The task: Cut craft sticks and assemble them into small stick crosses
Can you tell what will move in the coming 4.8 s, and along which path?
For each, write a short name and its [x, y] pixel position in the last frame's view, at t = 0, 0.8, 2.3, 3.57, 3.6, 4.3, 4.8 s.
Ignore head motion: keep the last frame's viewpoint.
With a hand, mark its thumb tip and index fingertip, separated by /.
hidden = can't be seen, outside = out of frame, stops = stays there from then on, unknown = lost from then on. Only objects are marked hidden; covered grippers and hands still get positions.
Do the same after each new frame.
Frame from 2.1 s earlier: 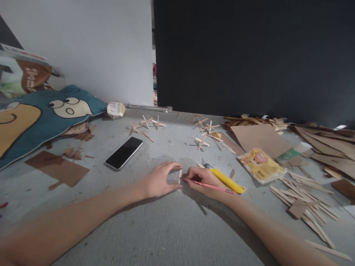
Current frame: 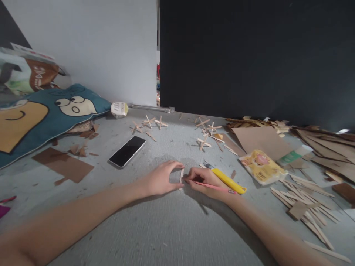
pink pencil: [210, 186] [210, 187] [210, 187] [194, 183] [182, 188] stops
yellow utility knife: [225, 179] [225, 179] [225, 179] [225, 179] [225, 179] [218, 173] [204, 167]
wooden craft stick: [182, 176] [182, 175] [182, 176] [177, 165] [178, 164] [185, 170] [181, 169]
left hand: [184, 186]/[185, 168] [184, 186]/[185, 168] [184, 186]/[185, 168] [180, 176]/[182, 154] [180, 174]/[182, 154] [180, 168]/[182, 168] [175, 158]/[175, 162]
right hand: [187, 181]/[193, 185] [187, 183]/[193, 186] [188, 183]/[194, 186] [194, 168]/[185, 161] [196, 167]/[186, 160] [217, 174]/[218, 175] [192, 161]/[202, 170]

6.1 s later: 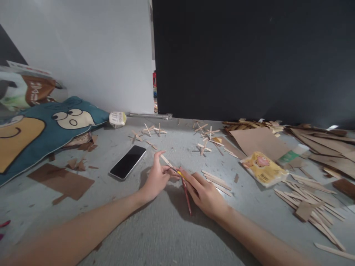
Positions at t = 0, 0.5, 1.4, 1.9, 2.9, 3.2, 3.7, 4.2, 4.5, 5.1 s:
pink pencil: [187, 197] [187, 197] [187, 197] [187, 197] [182, 187] [177, 166] [168, 177] stops
yellow utility knife: [183, 176] [183, 176] [183, 175] [206, 155] [218, 158] stops
wooden craft stick: [168, 162] [169, 163] [169, 162] [194, 185] [194, 189] [194, 190] [192, 193] [191, 195] [192, 189] [189, 187]
left hand: [176, 170]/[167, 153] [177, 170]/[170, 157] [178, 169]/[170, 158] [186, 179]/[187, 186] [184, 194]/[182, 206] [187, 186]/[190, 186] [189, 188]/[187, 192] [186, 191]/[182, 194] [182, 186]/[181, 188] [190, 208]/[197, 191]
right hand: [187, 184]/[178, 171] [186, 184]/[178, 169] [188, 182]/[181, 169] [208, 158]/[202, 154] [210, 155]/[214, 152] [208, 156]/[210, 153] stops

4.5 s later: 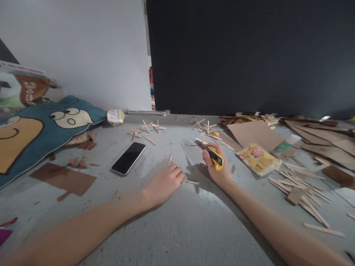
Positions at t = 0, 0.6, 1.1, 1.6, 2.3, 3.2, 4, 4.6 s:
yellow utility knife: [212, 153] [213, 152] [214, 143] [205, 159] [204, 159] [205, 161] [208, 158] [222, 157]
wooden craft stick: [191, 182] [188, 179] [186, 176] [184, 174] [186, 175] [187, 175] [181, 169] [184, 164]
left hand: [181, 179]/[181, 181] [190, 199]/[196, 183] [188, 193]/[194, 180] [188, 196]/[195, 182] [188, 195]/[196, 181] [189, 196]/[195, 182] [176, 187]/[183, 177] [192, 175]/[187, 156]
right hand: [204, 150]/[205, 148] [205, 150]/[207, 147] [206, 137]/[208, 139] [192, 149]/[200, 165] [191, 148]/[200, 165] [191, 151]/[200, 168] [196, 145]/[203, 164] [211, 141]/[214, 164]

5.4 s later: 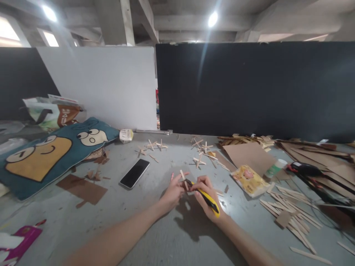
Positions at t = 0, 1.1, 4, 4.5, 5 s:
yellow utility knife: [205, 196] [202, 200] [205, 207] stops
left hand: [188, 191]/[188, 175] [191, 183]/[187, 180] unknown
right hand: [195, 190]/[191, 192] [194, 193]/[186, 183] [194, 195]/[185, 191] stops

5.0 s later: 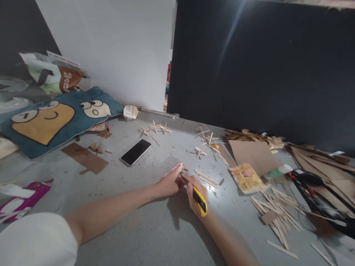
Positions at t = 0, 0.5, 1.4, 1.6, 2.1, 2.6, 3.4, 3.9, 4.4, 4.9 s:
yellow utility knife: [197, 196] [196, 196] [197, 189] [195, 189] [195, 193] [196, 195] [196, 194] [198, 197] stops
right hand: [189, 183]/[181, 177] [189, 183]/[181, 175] [188, 178]/[181, 171] [186, 178]/[181, 171] [184, 181]/[180, 178] [185, 180]/[181, 181] [186, 180]/[181, 180] [188, 181]/[183, 182] stops

